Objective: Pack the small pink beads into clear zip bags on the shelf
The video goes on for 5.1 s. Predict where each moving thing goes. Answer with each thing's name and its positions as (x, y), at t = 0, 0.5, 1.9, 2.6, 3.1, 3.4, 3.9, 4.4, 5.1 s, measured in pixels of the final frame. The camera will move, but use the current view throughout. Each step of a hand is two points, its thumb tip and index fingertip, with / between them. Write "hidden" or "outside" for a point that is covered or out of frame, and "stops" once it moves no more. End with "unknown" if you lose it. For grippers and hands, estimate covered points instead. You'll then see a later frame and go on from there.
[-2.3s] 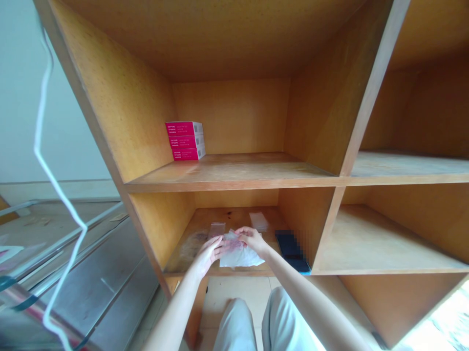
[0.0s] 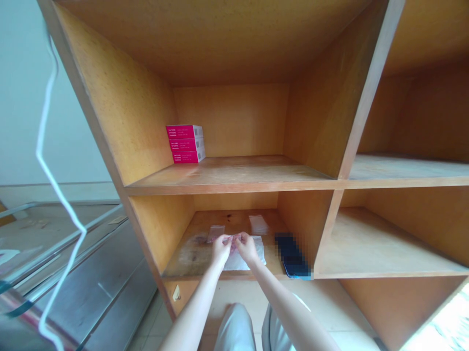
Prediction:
small clear zip bag: (234, 244) (232, 243) (235, 239) (249, 223) (253, 222) (255, 222) stops
left hand: (234, 238)/(233, 238) (231, 237)/(231, 237) (231, 243)/(233, 242) (216, 243)/(215, 239) (215, 248)/(215, 241) (215, 248)/(215, 241) (215, 248)/(215, 240) (219, 241)/(217, 231) (219, 234)/(219, 234)
right hand: (236, 239)/(235, 241) (234, 237)/(234, 240) (241, 229)/(237, 231) (252, 222)/(251, 219) unknown

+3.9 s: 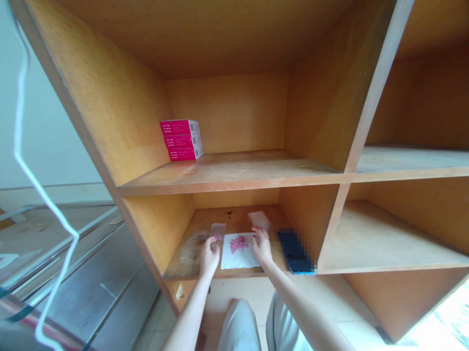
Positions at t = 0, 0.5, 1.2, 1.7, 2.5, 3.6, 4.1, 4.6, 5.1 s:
small clear zip bag: (217, 232) (218, 232) (217, 229) (215, 221) (226, 233) (223, 241) stops
left hand: (216, 247)/(216, 239) (220, 240)/(218, 229) (220, 232)/(220, 232) (209, 221)/(208, 221) (215, 234)/(215, 233) (223, 241)/(222, 245) stops
right hand: (256, 237)/(252, 229) (257, 238)/(251, 233) (257, 238)/(251, 233) (257, 238)/(251, 234) (243, 234)/(241, 230) (227, 244)/(227, 246) stops

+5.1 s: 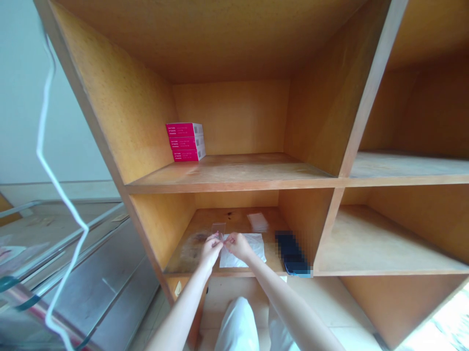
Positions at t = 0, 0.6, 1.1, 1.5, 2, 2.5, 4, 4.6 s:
left hand: (222, 242)/(223, 246) (220, 240)/(221, 244) (222, 238)/(223, 241) (215, 241)/(217, 232) (217, 241)/(218, 230) (219, 242)/(219, 235) (226, 241)/(224, 231) (230, 242)/(227, 233)
right hand: (229, 244)/(226, 248) (232, 241)/(232, 243) (230, 240)/(226, 246) (228, 234)/(227, 238) (230, 239)/(225, 237) (225, 229)/(226, 231) (250, 222)/(245, 223) (253, 227)/(244, 225)

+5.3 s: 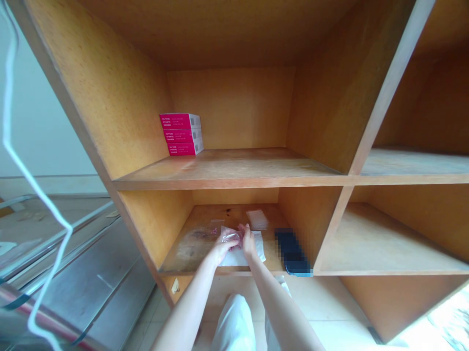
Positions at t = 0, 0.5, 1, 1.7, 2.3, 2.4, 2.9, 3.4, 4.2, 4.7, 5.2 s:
small clear zip bag: (229, 236) (233, 233) (237, 230) (227, 228) (223, 228) (223, 229) (227, 229) (226, 233) (229, 233) (226, 244) (231, 241)
left hand: (239, 242)/(236, 234) (244, 244)/(241, 234) (245, 243)/(243, 231) (237, 235)/(232, 226) (231, 234)/(226, 219) (230, 235)/(225, 220) (224, 236)/(224, 226) (220, 229)/(221, 228) (218, 230)/(218, 228) (219, 232)/(220, 231) (226, 235)/(227, 234)

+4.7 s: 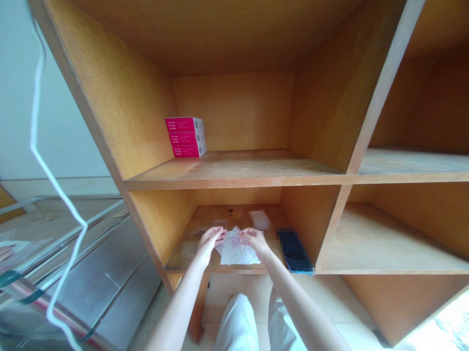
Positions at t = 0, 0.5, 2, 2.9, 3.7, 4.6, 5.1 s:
small clear zip bag: (229, 242) (234, 239) (235, 243) (235, 241) (235, 241) (233, 233) (251, 215)
left hand: (223, 231)/(223, 230) (229, 233)/(230, 233) (234, 237)/(236, 237) (236, 238)/(235, 240) (232, 240)/(229, 243) (229, 239)/(229, 236) (218, 238)/(217, 234)
right hand: (240, 233)/(240, 237) (239, 234)/(240, 238) (240, 234)/(240, 240) (239, 238)/(235, 241) (241, 236)/(236, 244) (243, 235)/(243, 221) (254, 217)/(254, 211)

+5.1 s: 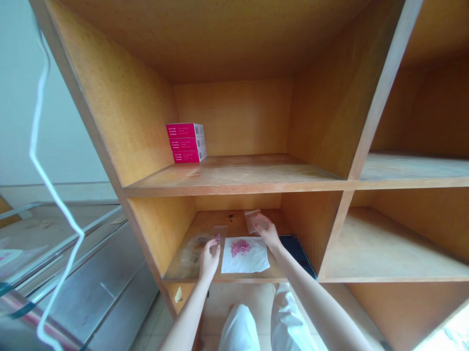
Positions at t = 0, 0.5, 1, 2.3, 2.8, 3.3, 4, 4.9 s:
small clear zip bag: (219, 235) (219, 235) (219, 235) (211, 238) (221, 245) (221, 248) (222, 250) (224, 243)
left hand: (219, 245)/(218, 241) (216, 250)/(216, 243) (214, 250)/(215, 243) (209, 242)/(212, 243) (221, 251)/(225, 250) (224, 242)/(226, 248) (226, 243)/(228, 248) (223, 243)/(222, 249)
right hand: (255, 223)/(256, 216) (258, 223)/(258, 217) (263, 221)/(261, 214) (261, 244)/(255, 236) (232, 242)/(231, 241) (229, 249)/(224, 249) (227, 245)/(224, 248) (230, 244)/(226, 246)

